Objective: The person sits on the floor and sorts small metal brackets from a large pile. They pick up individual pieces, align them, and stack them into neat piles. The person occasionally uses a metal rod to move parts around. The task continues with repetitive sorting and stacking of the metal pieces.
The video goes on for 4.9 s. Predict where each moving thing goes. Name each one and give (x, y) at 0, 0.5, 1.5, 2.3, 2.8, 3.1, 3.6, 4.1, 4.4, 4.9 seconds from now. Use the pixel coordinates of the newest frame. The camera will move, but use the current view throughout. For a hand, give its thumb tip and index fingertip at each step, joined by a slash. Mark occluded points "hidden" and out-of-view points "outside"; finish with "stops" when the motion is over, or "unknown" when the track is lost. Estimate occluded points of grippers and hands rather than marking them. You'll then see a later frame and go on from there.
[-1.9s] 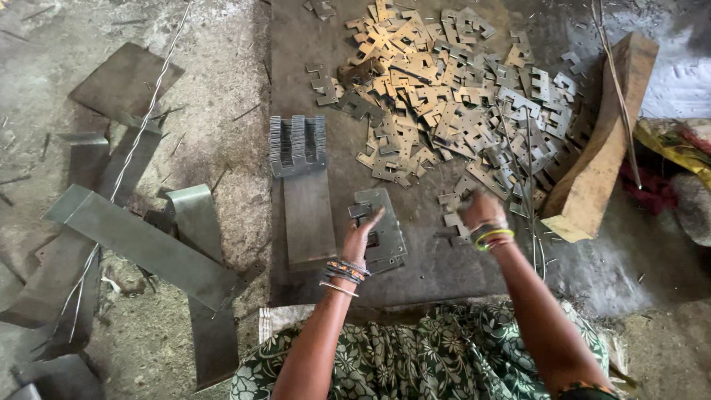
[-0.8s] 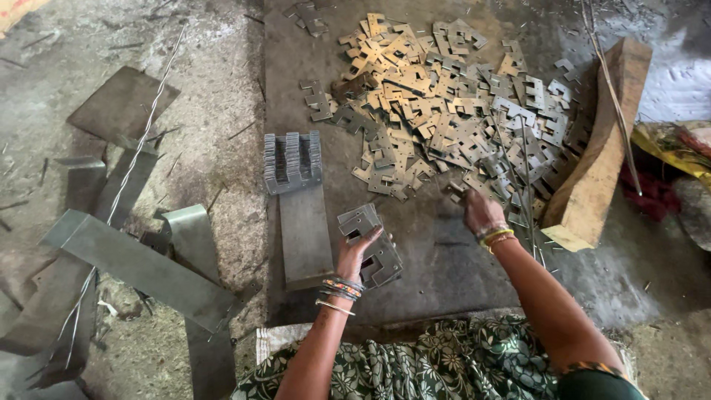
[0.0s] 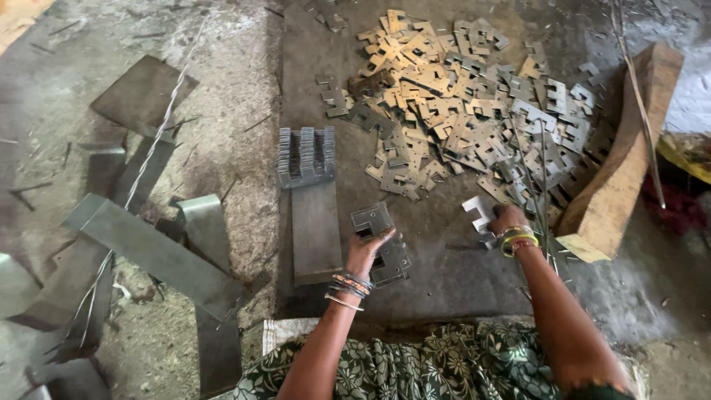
stack of E-shaped metal plates: (380, 242) (381, 241) (399, 267) (399, 266) (400, 260) (402, 262) (402, 261) (399, 263) (404, 263) (404, 267)
left hand: (388, 233)/(384, 226) (395, 235)/(389, 230) (365, 231)/(381, 217) (397, 272)/(374, 271) (386, 271)/(370, 268) (393, 297)/(394, 289) (416, 292)/(407, 288) (371, 285)/(366, 246) (387, 271)/(385, 232) (397, 270)/(387, 237)
right hand: (482, 220)/(485, 206) (439, 245)/(444, 221) (418, 276)/(419, 243) (419, 284)/(424, 255) (419, 278)/(421, 245) (419, 276)/(419, 244) (419, 273)/(421, 242) (416, 278)/(421, 245) (425, 276)/(420, 246) (407, 289)/(420, 245)

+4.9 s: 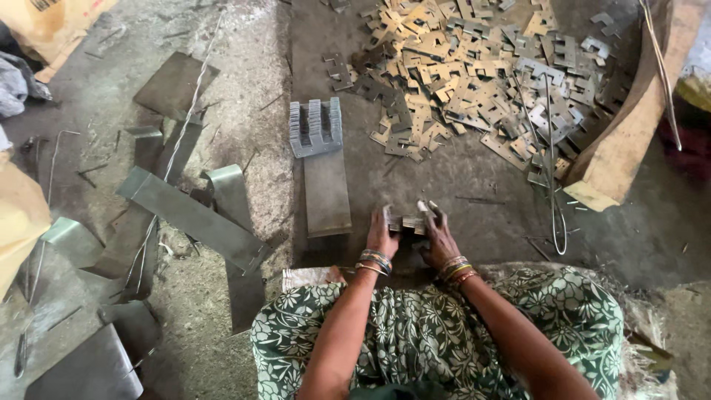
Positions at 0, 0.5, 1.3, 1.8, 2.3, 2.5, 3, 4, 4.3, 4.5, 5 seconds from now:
stack of E-shaped metal plates: (408, 224) (395, 196) (314, 147) hidden hidden hidden hidden hidden hidden hidden hidden
stack of E-shaped metal plates: hidden hidden hidden hidden hidden hidden (394, 206) (389, 197) (382, 197) (385, 205) (381, 183)
left hand: (402, 228)/(390, 197) (396, 202)/(379, 170) (371, 174)/(355, 160) (382, 178)/(370, 164) (377, 179)/(367, 170) (386, 186)/(377, 178) (369, 179)/(382, 181) (389, 184)/(391, 182) (383, 179)/(381, 180) (376, 176)/(391, 187) (383, 186)/(380, 175)
right hand: (411, 245)/(421, 201) (393, 205)/(406, 186) (311, 160)/(309, 118) (385, 135)/(409, 106) (431, 201)/(441, 167) (431, 193)/(430, 176) (438, 215)/(442, 186) (440, 202)/(449, 171) (435, 206)/(439, 189) (426, 199)/(416, 187) (408, 197)/(424, 178)

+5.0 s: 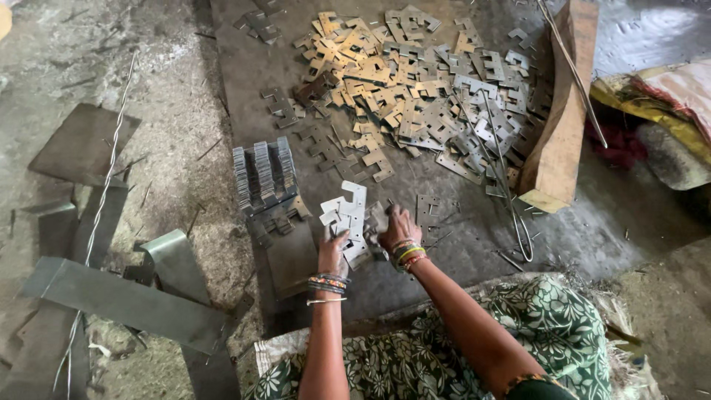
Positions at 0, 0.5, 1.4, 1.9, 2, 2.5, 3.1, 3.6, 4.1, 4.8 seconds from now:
stack of E-shaped metal plates: (348, 222) (351, 230) (320, 220) (306, 224) (304, 222) (306, 248) (316, 222) (343, 217) (351, 236) (344, 235)
hairpin-shaped metal rod: (501, 180) (501, 180) (501, 180) (501, 180) (501, 180) (501, 180) (501, 180) (501, 180) (501, 180) (496, 165)
left hand: (350, 227)/(344, 214) (340, 225)/(336, 215) (303, 220)/(296, 218) (289, 225)/(283, 220) (288, 224)/(282, 219) (258, 239)/(246, 226) (289, 212)/(287, 198) (340, 209)/(341, 201) (339, 218)/(343, 209) (341, 223)/(325, 217)
right hand: (377, 233)/(390, 211) (393, 200)/(407, 186) (422, 218)/(435, 208) (343, 264)/(336, 246) (362, 254)/(363, 245) (378, 176)/(375, 160) (365, 189)/(371, 162) (401, 175)/(401, 157) (411, 183)/(409, 161) (486, 183)/(497, 187)

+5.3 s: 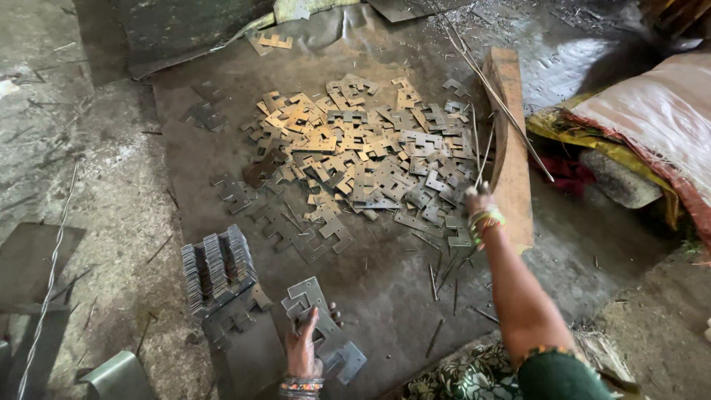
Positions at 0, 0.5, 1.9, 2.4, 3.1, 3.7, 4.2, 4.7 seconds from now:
stack of E-shaped metal plates: (314, 317) (316, 317) (309, 317) (313, 311) (299, 315) (307, 313) (298, 317) (310, 318)
hairpin-shaped metal rod: (481, 172) (411, 231) (452, 241) (440, 276) (464, 266) (478, 245) (483, 107) (467, 149)
pile of loose E-shaped metal plates: (367, 150) (348, 167) (350, 179) (347, 181) (343, 225) (358, 211) (365, 194) (366, 196)
left hand: (315, 313)/(309, 302) (318, 311)/(312, 300) (309, 309)/(302, 298) (313, 302)/(303, 296) (298, 306)/(286, 292) (309, 307)/(296, 294) (300, 307)/(292, 296) (314, 312)/(315, 298)
right hand: (464, 180)/(479, 176) (391, 252)/(399, 250) (430, 255)/(446, 250) (404, 294)/(423, 288) (457, 322)/(454, 307) (486, 284)/(492, 254) (467, 120)/(475, 120) (452, 170)/(465, 160)

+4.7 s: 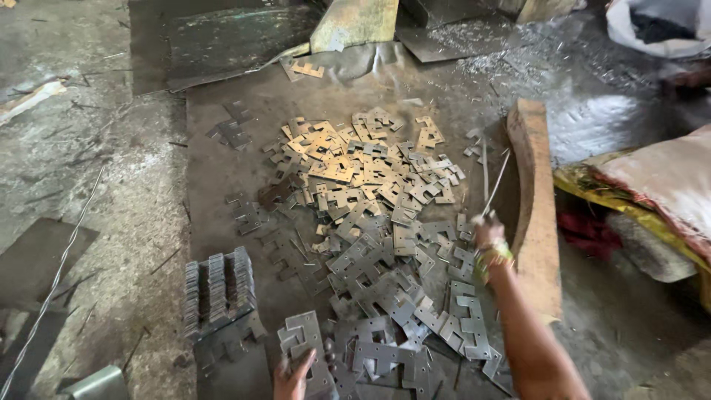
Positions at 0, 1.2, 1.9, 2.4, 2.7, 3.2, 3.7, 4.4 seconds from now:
stack of E-shaped metal plates: (307, 353) (290, 384) outside outside outside (289, 393) (292, 393) (311, 377)
hairpin-shaped metal rod: (489, 198) (482, 346) outside outside (543, 388) outside outside (472, 323)
pile of loose E-shaped metal plates: (380, 233) (361, 285) (365, 290) (368, 294) (361, 290) (366, 289) (365, 285) (354, 261)
left hand: (311, 348)/(314, 333) (291, 365)/(280, 342) (273, 391)/(260, 369) (280, 388)/(264, 367) (284, 384)/(273, 365) (291, 380)/(279, 359) (289, 375)/(274, 358) (318, 368)/(308, 349)
right hand: (471, 216)/(485, 208) (514, 391)/(510, 356) outside outside outside/(616, 392) outside outside/(617, 399) (475, 340)/(483, 311)

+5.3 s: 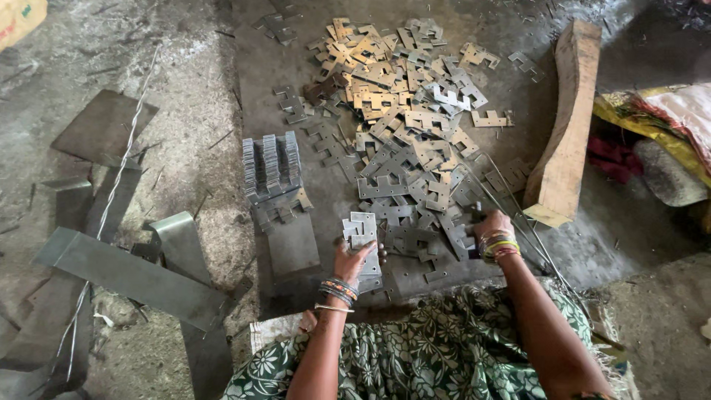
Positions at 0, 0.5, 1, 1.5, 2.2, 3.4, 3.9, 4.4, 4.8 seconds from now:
stack of E-shaped metal plates: (362, 247) (369, 249) (360, 237) (358, 234) (354, 237) stops
left hand: (374, 242)/(365, 236) (375, 243)/(369, 233) (367, 240)/(360, 228) (359, 231)/(338, 230) (337, 221)/(340, 214) (330, 224)/(332, 212) (334, 227)/(340, 214) (327, 222)/(349, 214) (347, 223)/(337, 218)
right hand: (457, 227)/(469, 215) (436, 235)/(449, 231) (430, 198)/(446, 188) (424, 209)/(420, 200) (394, 223)/(388, 208) (411, 219)/(399, 203) (373, 255)/(371, 252) (406, 219)/(415, 194) (426, 229)/(422, 215)

